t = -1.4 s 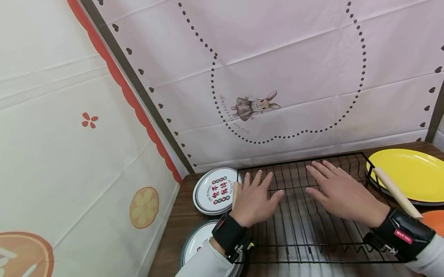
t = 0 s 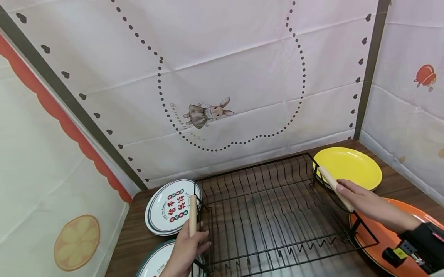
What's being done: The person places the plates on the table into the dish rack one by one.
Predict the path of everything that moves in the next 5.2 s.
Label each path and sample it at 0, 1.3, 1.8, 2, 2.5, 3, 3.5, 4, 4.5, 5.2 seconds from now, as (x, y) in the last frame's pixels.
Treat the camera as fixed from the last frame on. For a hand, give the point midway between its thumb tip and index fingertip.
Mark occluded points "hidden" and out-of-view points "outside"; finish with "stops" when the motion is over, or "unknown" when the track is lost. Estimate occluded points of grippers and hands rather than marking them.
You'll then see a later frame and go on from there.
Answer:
yellow plate: (348, 168) (347, 169) (354, 168) (356, 160) (327, 154) (284, 170) (259, 191) (253, 199) (248, 204) (245, 206)
left hand: (192, 222) (190, 220) (189, 221) (191, 221) (192, 222) (192, 224) (192, 224) (190, 223) (190, 197) (207, 197)
right hand: (327, 181) (337, 189) (340, 185) (345, 179) (323, 175) (283, 193) (264, 211) (259, 219) (254, 224) (252, 223)

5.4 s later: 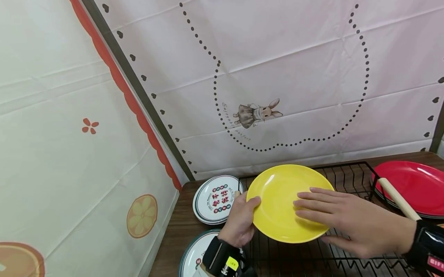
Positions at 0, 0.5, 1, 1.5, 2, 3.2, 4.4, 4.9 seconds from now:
yellow plate: (291, 203) (292, 201) (294, 200) (298, 198) (349, 171) (383, 203) (375, 210) (373, 207)
left hand: (252, 192) (251, 190) (254, 189) (250, 187) (228, 198) (232, 209) stops
right hand: (297, 220) (303, 160) (302, 173) (307, 176) (357, 148) (362, 174) (342, 183) (338, 170)

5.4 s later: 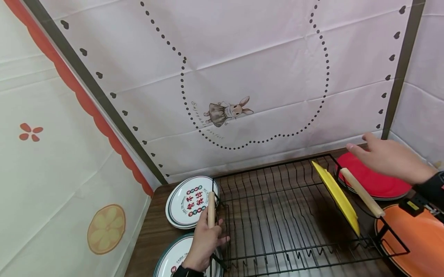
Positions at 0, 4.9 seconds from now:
red plate: (373, 176) (330, 150)
right hand: (348, 144) (352, 134)

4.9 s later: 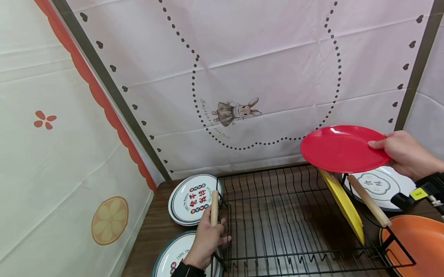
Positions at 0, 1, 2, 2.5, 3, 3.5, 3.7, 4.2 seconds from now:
red plate: (345, 148) (327, 148) (304, 177) (316, 200) (329, 208) (336, 210) stops
right hand: (361, 139) (335, 130) (296, 157) (292, 173) (300, 178) (305, 177) stops

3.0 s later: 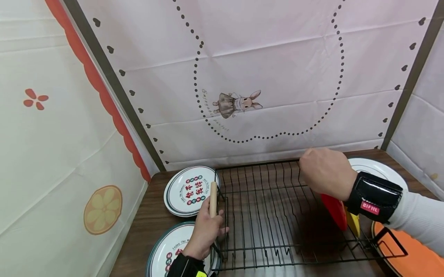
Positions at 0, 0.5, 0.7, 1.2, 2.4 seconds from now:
right hand: (303, 172) (308, 171) (309, 170) (308, 171) (313, 177)

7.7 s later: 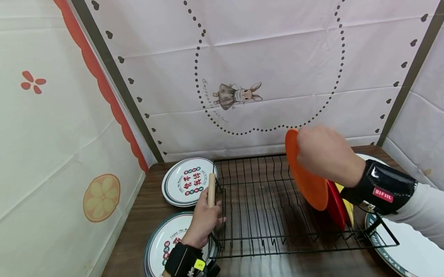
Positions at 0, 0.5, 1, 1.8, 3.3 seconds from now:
orange plate: (306, 171) (312, 182) (321, 195) stops
right hand: (298, 151) (294, 159) (297, 164) (299, 167) (301, 163)

